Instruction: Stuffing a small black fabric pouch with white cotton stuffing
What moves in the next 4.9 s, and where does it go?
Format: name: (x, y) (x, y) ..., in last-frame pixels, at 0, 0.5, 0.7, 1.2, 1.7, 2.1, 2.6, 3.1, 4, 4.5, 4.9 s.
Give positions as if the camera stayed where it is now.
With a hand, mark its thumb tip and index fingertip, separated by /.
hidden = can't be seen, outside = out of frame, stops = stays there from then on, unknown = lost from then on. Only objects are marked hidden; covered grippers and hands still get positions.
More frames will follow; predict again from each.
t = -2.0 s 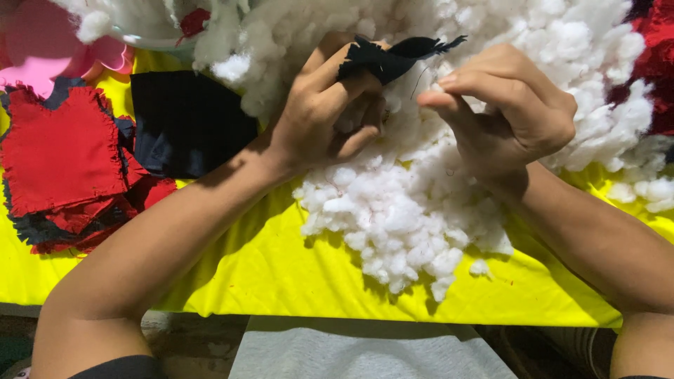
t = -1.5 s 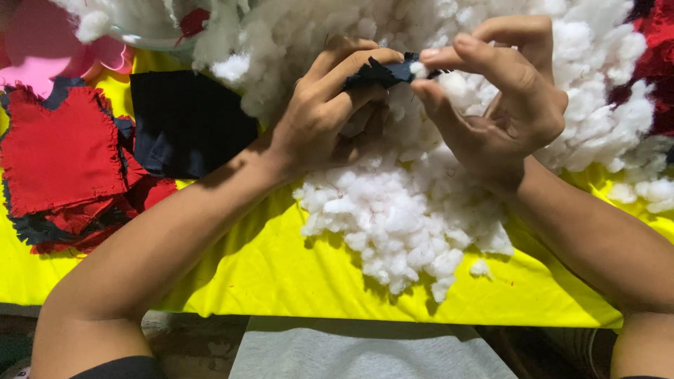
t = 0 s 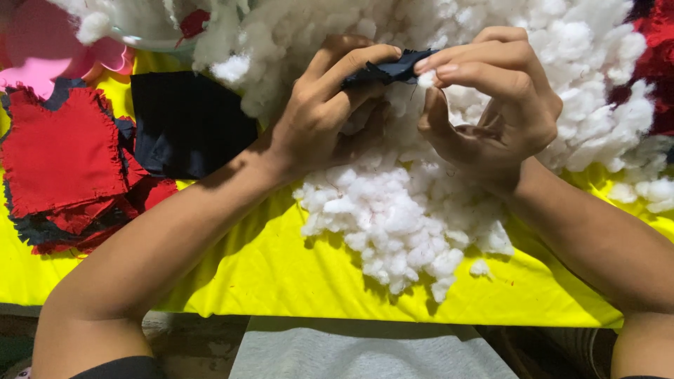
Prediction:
small black fabric pouch: (392, 69) (390, 75) (388, 65) (390, 73) (398, 82) (390, 100) (389, 90) (387, 91) (381, 64) (382, 59) (386, 65)
left hand: (384, 95)/(368, 93) (386, 97)/(350, 109) (384, 98)/(386, 83) (387, 108)/(365, 104) (391, 107)/(362, 103) (396, 124)/(387, 101) (391, 111)/(399, 70) (400, 123)/(396, 96) (375, 90)/(381, 81) (356, 79)/(378, 55) (371, 90)/(382, 66)
right hand: (428, 88)/(444, 79) (434, 85)/(460, 63) (445, 85)/(457, 67) (418, 86)/(439, 38) (392, 104)/(407, 92) (411, 105)/(427, 79) (403, 115)/(423, 110) (424, 118)/(420, 106) (401, 93)/(402, 87) (385, 103)/(390, 89) (401, 91)/(396, 88)

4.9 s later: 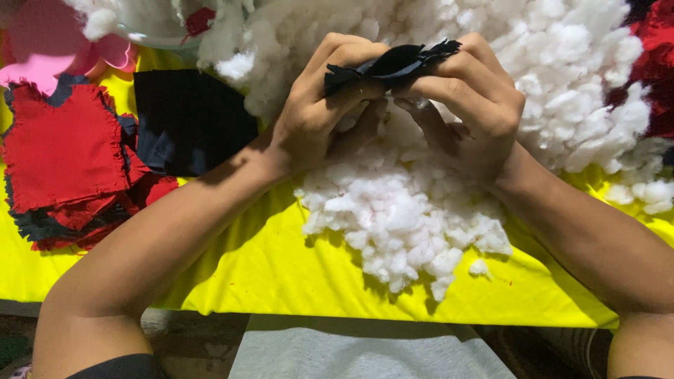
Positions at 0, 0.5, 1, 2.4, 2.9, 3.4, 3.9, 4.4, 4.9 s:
small black fabric pouch: (392, 65) (390, 68) (395, 72) (388, 83) (395, 88) (393, 97) (396, 86) (392, 79) (393, 87)
small white cotton tuft: (417, 103) (432, 100) (483, 69) hidden hidden hidden hidden hidden hidden
small white cotton tuft: hidden hidden hidden hidden (392, 113) (401, 123) (399, 114) (421, 74) (414, 83)
left hand: (377, 90)/(387, 67) (378, 89)/(392, 62) (381, 92)/(392, 66) (381, 105)/(398, 56) (370, 98)/(384, 90) (382, 107)/(391, 94) (386, 122)/(379, 102) (375, 96)/(383, 94) (380, 91)/(400, 68)
right hand: (407, 91)/(401, 88) (422, 85)/(420, 88) (485, 81)/(485, 11) (398, 94)/(400, 80) (414, 86)/(414, 99) (403, 89)/(417, 100) (396, 115)/(407, 88) (437, 76)/(436, 73) (424, 83)/(431, 81)

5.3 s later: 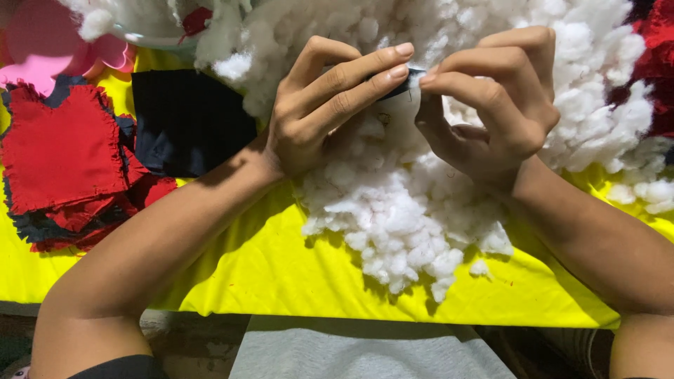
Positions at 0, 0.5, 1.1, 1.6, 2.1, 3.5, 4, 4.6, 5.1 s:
small black fabric pouch: (394, 84) (388, 78) (398, 74) (399, 81) (408, 88) (389, 68) (370, 14) outside outside
small white cotton tuft: (417, 78) (425, 73) (424, 58) hidden hidden hidden hidden hidden hidden
left hand: (379, 98)/(401, 68) (372, 79)/(367, 58) (380, 94)/(371, 66) (381, 103)/(375, 68) (387, 90)/(383, 72) (376, 97)/(359, 34) (333, 40)/(357, 54) (356, 56)/outside (349, 55)/outside
right hand: (428, 76)/(427, 80) (440, 73)/(439, 73) (439, 58)/(437, 55) (408, 107)/(414, 88) (377, 104)/(403, 86) (376, 117)/(426, 89) (387, 120)/(412, 77) (422, 102)/(423, 113) (388, 99)/(409, 89)

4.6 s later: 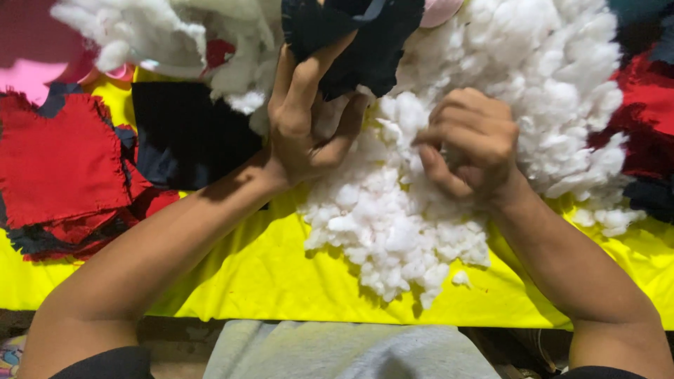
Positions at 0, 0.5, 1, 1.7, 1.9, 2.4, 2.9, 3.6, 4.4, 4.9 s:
small black fabric pouch: (353, 40) (359, 44) (395, 53) (395, 52) (404, 76) (398, 94) (403, 116) (406, 120) (398, 119) (410, 126)
small white cotton tuft: hidden (387, 120) (380, 119) (421, 115) (434, 113) (470, 110) (436, 111) hidden hidden hidden
left hand: (359, 93)/(344, 40) (354, 94)/(350, 47) (396, 144)/(378, 67) (367, 96)/(375, 68) (380, 113)/(398, 85) (383, 120)/(395, 111) (380, 133)/(343, 144) (362, 139)/(399, 125) (384, 131)/(388, 84) (386, 134)/(396, 108)
right hand: (419, 143)/(417, 148) (385, 128)/(405, 120) (391, 131)/(408, 119) (460, 101)/(455, 106) (498, 103)/(494, 85) (473, 114)/(486, 122) (432, 121)/(476, 119) (395, 144)/(426, 85) (416, 143)/(433, 83) (411, 138)/(455, 69)

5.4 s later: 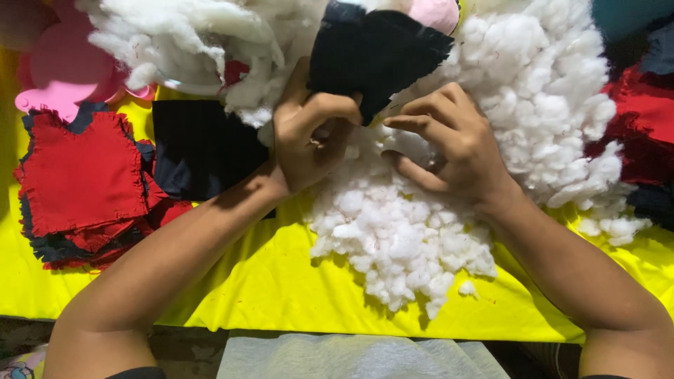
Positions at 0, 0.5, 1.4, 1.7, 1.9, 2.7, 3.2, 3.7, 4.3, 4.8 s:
small black fabric pouch: (374, 58) (396, 89) (407, 108) (405, 105) (405, 101) (404, 121) (408, 114) (406, 114) (403, 99) (394, 75)
small white cotton tuft: hidden hidden (392, 139) (403, 131) (410, 126) (434, 129) (459, 113) (483, 98) (402, 132) (393, 108)
left hand: (354, 105)/(358, 122) (373, 136)/(385, 103) (374, 158)/(355, 134) (391, 126)/(380, 118) (389, 122)/(379, 117) (397, 128)/(363, 137) (394, 127)/(353, 142) (394, 128)/(363, 138) (397, 152)/(384, 129) (379, 118)/(372, 117)
right hand: (386, 149)/(390, 120) (402, 131)/(409, 124) (401, 145)/(419, 144) (405, 134)/(422, 147) (418, 142)/(429, 140) (436, 131)/(442, 128) (505, 108)/(482, 86) (476, 97)/(475, 78) (405, 132)/(423, 140) (411, 128)/(417, 109)

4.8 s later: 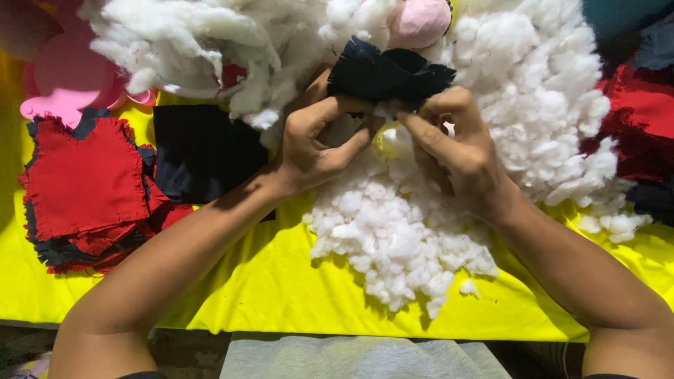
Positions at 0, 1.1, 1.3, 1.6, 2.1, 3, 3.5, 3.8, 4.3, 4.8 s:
small black fabric pouch: (390, 76) (402, 124) (402, 124) (405, 127) (406, 129) (405, 144) (398, 141) (387, 110) (391, 114) (391, 128)
small white cotton tuft: (390, 108) (436, 120) (431, 124) hidden hidden hidden hidden hidden hidden hidden
small white cotton tuft: hidden hidden hidden hidden hidden hidden hidden (400, 135) (469, 107) hidden
left hand: (376, 118)/(369, 118) (396, 139)/(372, 140) (394, 139)/(380, 133) (396, 142)/(375, 139) (399, 151)/(378, 146) (399, 152)/(388, 152) (398, 153)/(388, 155) (388, 140)/(378, 135) (393, 143)/(389, 126) (394, 146)/(372, 142)
right hand: (407, 128)/(413, 109) (428, 127)/(441, 125) (432, 123)/(442, 125) (426, 140)/(446, 121) (416, 167)/(434, 135) (396, 140)/(404, 144) (374, 180)/(415, 153) (390, 153)/(415, 140) (475, 111)/(474, 86) (414, 138)/(409, 125)

